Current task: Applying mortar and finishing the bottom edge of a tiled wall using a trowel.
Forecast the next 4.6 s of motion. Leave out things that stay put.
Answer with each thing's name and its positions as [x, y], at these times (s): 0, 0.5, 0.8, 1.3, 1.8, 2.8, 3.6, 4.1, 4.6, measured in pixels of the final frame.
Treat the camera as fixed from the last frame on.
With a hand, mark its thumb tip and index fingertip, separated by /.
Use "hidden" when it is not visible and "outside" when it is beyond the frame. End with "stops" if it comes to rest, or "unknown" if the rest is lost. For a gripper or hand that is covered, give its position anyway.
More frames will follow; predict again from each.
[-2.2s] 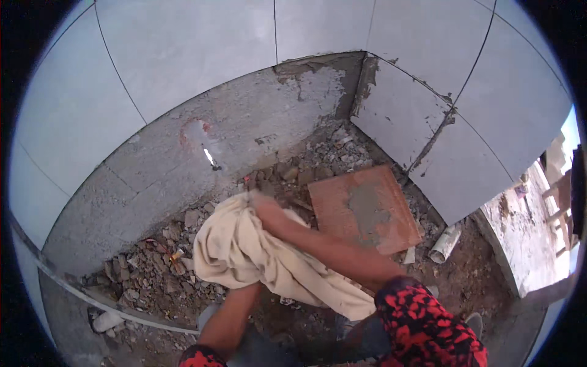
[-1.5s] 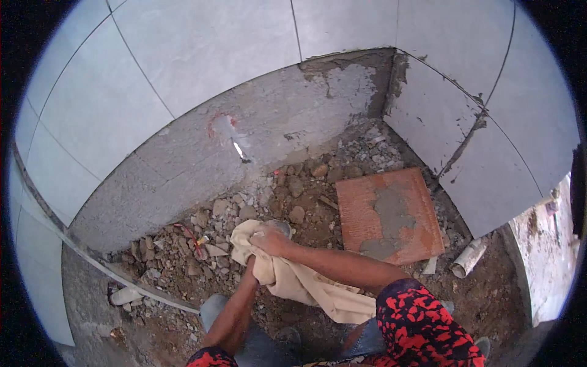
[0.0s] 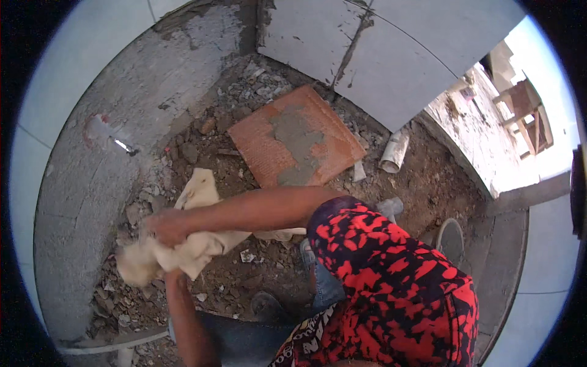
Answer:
beige cloth rag: [194, 246] [193, 240] [203, 218] [198, 249] [193, 244] [210, 267] [212, 249] [209, 234] [201, 229]
left hand: [202, 245]/[202, 237] [162, 234]/[145, 222] [171, 224]/[152, 216] [153, 224]/[137, 224] [150, 223]/[138, 224] [136, 234]/[146, 226] [123, 231]/[134, 223] [158, 210]/[158, 208] [151, 216]/[153, 212]
right hand: [159, 247]/[154, 235] [140, 214]/[147, 211] [157, 172]/[159, 169] [148, 211]/[145, 213] [178, 225]/[177, 218] [165, 256]/[153, 246] [161, 235]/[164, 231] [166, 192]/[167, 190] [159, 189]/[162, 185]

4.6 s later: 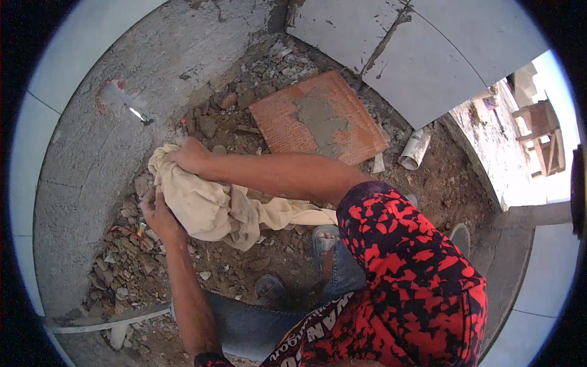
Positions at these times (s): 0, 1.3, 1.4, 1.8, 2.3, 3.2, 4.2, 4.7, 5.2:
beige cloth rag: [211, 206] [212, 237] [214, 236] [231, 224] [237, 216] [238, 200] [226, 213] [227, 185] [229, 177]
left hand: [158, 189]/[160, 185] [164, 200]/[173, 194] [160, 198]/[172, 191] [182, 189]/[183, 188] [188, 193]/[192, 183] [177, 175]/[193, 170] [164, 189]/[158, 182] [192, 178]/[188, 175] [197, 169]/[171, 169]
right hand: [168, 160]/[172, 156] [161, 224]/[160, 214] [159, 233]/[158, 222] [198, 202]/[194, 193] [169, 184]/[170, 173] [180, 184]/[178, 180] [162, 182]/[160, 171] [196, 135]/[194, 129] [195, 142]/[192, 143]

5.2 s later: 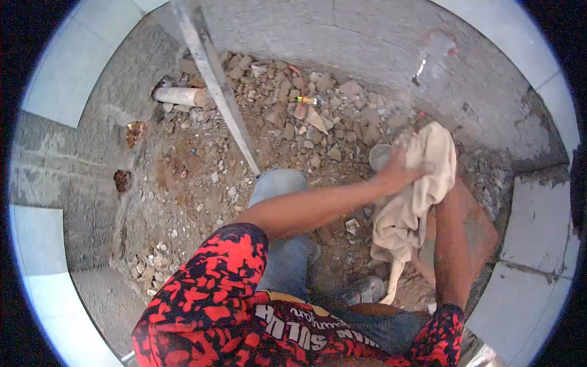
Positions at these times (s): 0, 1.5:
beige cloth rag: [415, 191] [383, 207]
left hand: [429, 168]/[410, 134] [403, 157]/[399, 154]
right hand: [427, 144]/[422, 139] [397, 179]/[402, 161]

